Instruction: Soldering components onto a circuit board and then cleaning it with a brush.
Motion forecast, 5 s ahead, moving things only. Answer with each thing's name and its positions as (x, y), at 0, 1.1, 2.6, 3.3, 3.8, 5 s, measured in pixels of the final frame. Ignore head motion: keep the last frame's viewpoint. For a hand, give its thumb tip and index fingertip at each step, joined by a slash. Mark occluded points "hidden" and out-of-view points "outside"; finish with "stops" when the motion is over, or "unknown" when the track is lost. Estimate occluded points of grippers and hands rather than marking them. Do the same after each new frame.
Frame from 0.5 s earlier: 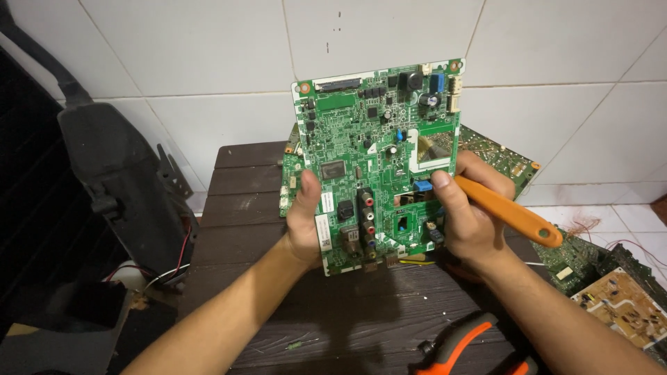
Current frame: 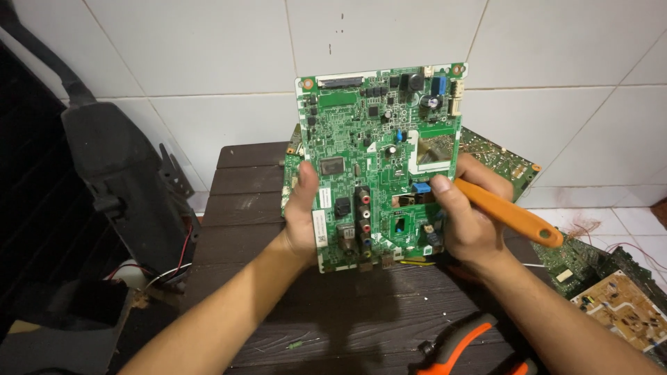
green circuit board with RCA jacks: (377, 167) (383, 200) (402, 206) stops
orange-handled brush: (486, 200) (524, 189) (514, 183) (503, 181) stops
left hand: (309, 170)/(374, 157) (279, 143)/(386, 144) (340, 191)/(331, 197) (354, 198)/(328, 219) (352, 198)/(324, 222) (348, 197)/(326, 209)
right hand: (443, 176)/(437, 188) (486, 145)/(463, 169) (475, 161)/(492, 133) (453, 179)/(490, 137) (451, 179)/(490, 135) (455, 184)/(501, 134)

